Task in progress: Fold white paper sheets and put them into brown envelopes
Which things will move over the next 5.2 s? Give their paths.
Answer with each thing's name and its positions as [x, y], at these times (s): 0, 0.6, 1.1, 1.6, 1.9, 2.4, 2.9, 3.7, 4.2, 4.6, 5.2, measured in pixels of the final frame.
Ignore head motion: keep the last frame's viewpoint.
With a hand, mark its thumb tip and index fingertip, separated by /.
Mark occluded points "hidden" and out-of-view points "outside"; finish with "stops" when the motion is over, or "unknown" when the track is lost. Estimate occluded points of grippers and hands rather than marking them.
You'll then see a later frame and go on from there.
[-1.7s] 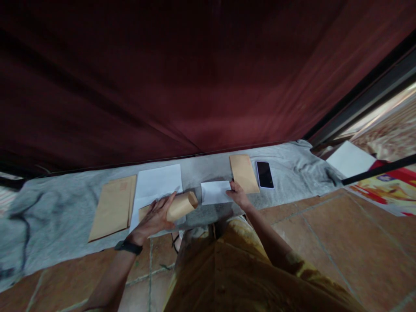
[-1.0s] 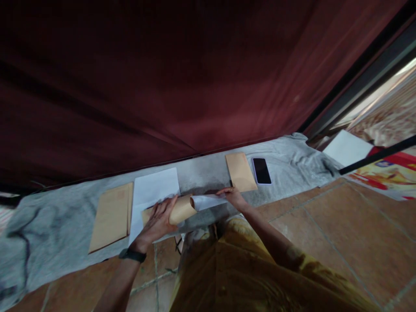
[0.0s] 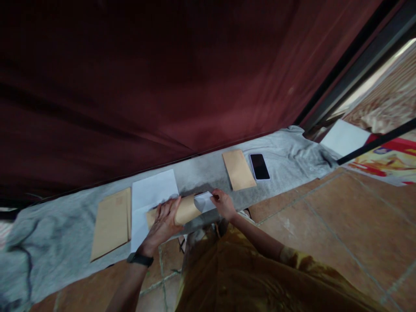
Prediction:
brown envelope: [176, 212] [183, 209] [184, 206] [193, 184] [194, 182] [200, 181] stops
folded white paper sheet: [204, 202] [204, 200] [206, 198] [214, 184] [214, 187] hidden hidden hidden hidden hidden hidden
left hand: [180, 225]/[179, 198] [187, 221]/[187, 195] [187, 218]/[189, 193] [193, 204]/[180, 190] [208, 202]/[201, 196] [199, 203]/[190, 195] [197, 206]/[193, 198] [200, 205]/[202, 200] [198, 203]/[201, 200] [209, 212]/[211, 201] [206, 214]/[208, 201]
right hand: [211, 199]/[208, 199] [209, 204]/[205, 203] [206, 204]/[207, 201] [206, 191]/[206, 193] [206, 193]/[209, 192] [212, 201]/[212, 203] [214, 201]/[208, 198] [213, 199]/[210, 199] [213, 197]/[211, 197] [213, 196]/[211, 197] [207, 212]/[202, 201]

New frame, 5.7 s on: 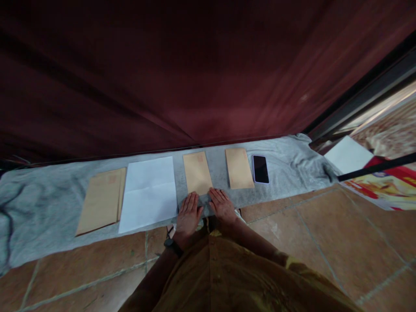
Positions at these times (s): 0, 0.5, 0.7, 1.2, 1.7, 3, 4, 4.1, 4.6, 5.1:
left hand: [201, 208]/[198, 196] [200, 207]/[200, 195] [200, 208]/[197, 197] [194, 196]/[190, 190] unknown
right hand: [210, 203]/[207, 193] [202, 204]/[201, 192] [207, 203]/[206, 192] [208, 203]/[207, 191] [205, 199]/[204, 187] [217, 196]/[217, 196] [205, 200]/[202, 197] [203, 203]/[200, 199] [214, 195]/[212, 195] [213, 194]/[213, 195]

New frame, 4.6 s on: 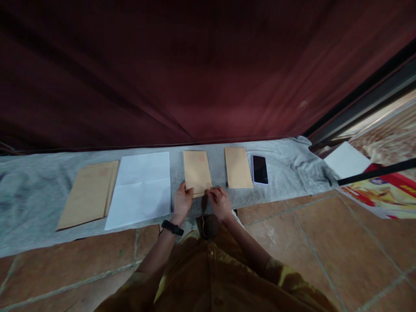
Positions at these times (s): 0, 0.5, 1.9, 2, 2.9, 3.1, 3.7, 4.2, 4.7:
left hand: [193, 189]/[191, 185] [203, 207]/[204, 197] [197, 210]/[197, 198] [197, 210]/[198, 197] [198, 212]/[196, 198] [201, 211]/[199, 197] [204, 212]/[203, 198] [200, 212]/[198, 198] [199, 212]/[197, 198]
right hand: [210, 193]/[208, 193] [210, 193]/[209, 193] [209, 205]/[207, 194] [210, 205]/[207, 194] [205, 207]/[204, 195] [206, 207]/[204, 195] [209, 207]/[207, 196] [212, 205]/[211, 194] [202, 207]/[202, 195]

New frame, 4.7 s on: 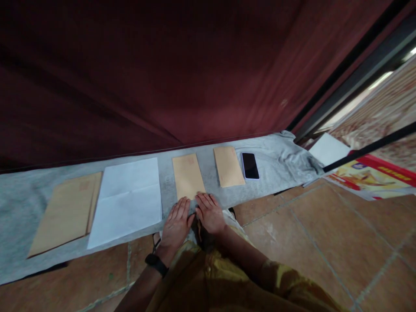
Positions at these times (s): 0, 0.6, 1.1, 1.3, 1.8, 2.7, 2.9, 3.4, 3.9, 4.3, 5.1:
left hand: [192, 215]/[190, 201] [185, 208]/[185, 201] [182, 197]/[179, 196] [185, 198]/[181, 202] [192, 200]/[188, 200] [197, 204]/[195, 202] [197, 203]/[195, 200] [190, 199]/[184, 200] [186, 201]/[184, 199] [185, 206]/[186, 200] [194, 214]/[197, 201]
right hand: [195, 210]/[194, 197] [199, 209]/[197, 196] [200, 209]/[197, 196] [200, 208]/[197, 197] [203, 193]/[202, 194] [209, 197]/[210, 198] [210, 196]/[210, 197] [204, 194]/[205, 196] [197, 214]/[191, 202] [197, 214]/[191, 202] [202, 212]/[199, 200]

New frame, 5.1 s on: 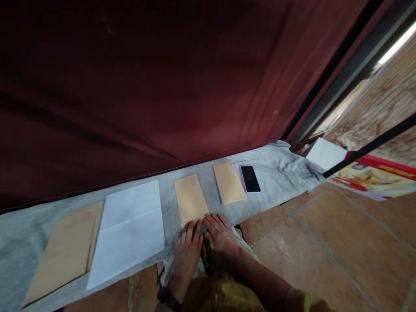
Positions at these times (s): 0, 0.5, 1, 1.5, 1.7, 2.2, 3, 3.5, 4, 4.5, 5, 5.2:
brown envelope: [191, 199] [192, 199] [192, 200] [192, 199] [192, 201] [192, 199] [191, 200] [190, 190] [210, 177] [213, 177] [211, 181] [201, 184]
left hand: [198, 237]/[201, 222] [195, 240]/[198, 226] [191, 242]/[191, 228] [193, 240]/[193, 227] [189, 238]/[189, 226] [187, 226]/[182, 226] [193, 223]/[190, 224] [195, 220]/[192, 219] [199, 213]/[197, 208] [190, 216]/[195, 208] [196, 218]/[198, 210] [201, 218]/[201, 216]
right hand: [207, 234]/[203, 221] [198, 239]/[196, 223] [202, 238]/[199, 223] [199, 239]/[195, 225] [200, 238]/[197, 223] [202, 236]/[198, 224] [208, 229]/[205, 217] [208, 214]/[210, 214] [214, 209]/[219, 210] [218, 207]/[222, 208] [218, 208]/[221, 211] [214, 209]/[216, 213]

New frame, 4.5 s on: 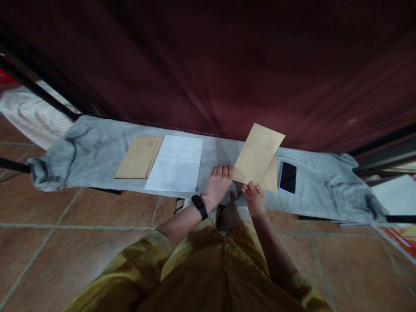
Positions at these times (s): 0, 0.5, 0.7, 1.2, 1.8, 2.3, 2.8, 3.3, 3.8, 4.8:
brown envelope: [258, 155] [252, 158] [243, 157] [237, 160] [232, 157] [234, 157] [236, 157] [251, 158] [267, 167] [268, 167]
left hand: [226, 177]/[230, 174] [227, 182]/[231, 177] [233, 183]/[231, 183] [235, 184]/[230, 185] [232, 182]/[228, 182] [239, 173]/[236, 170] [233, 182]/[232, 177] [245, 180]/[243, 177] [256, 181]/[255, 176] [257, 184]/[259, 179]
right hand: [250, 183]/[251, 186] [249, 183]/[249, 188] [246, 183]/[245, 187] [240, 184]/[241, 186] [246, 186]/[248, 178] [248, 174]/[244, 170] [242, 180]/[243, 183] [261, 180]/[259, 183] [276, 188]/[276, 184] [277, 191]/[273, 187]

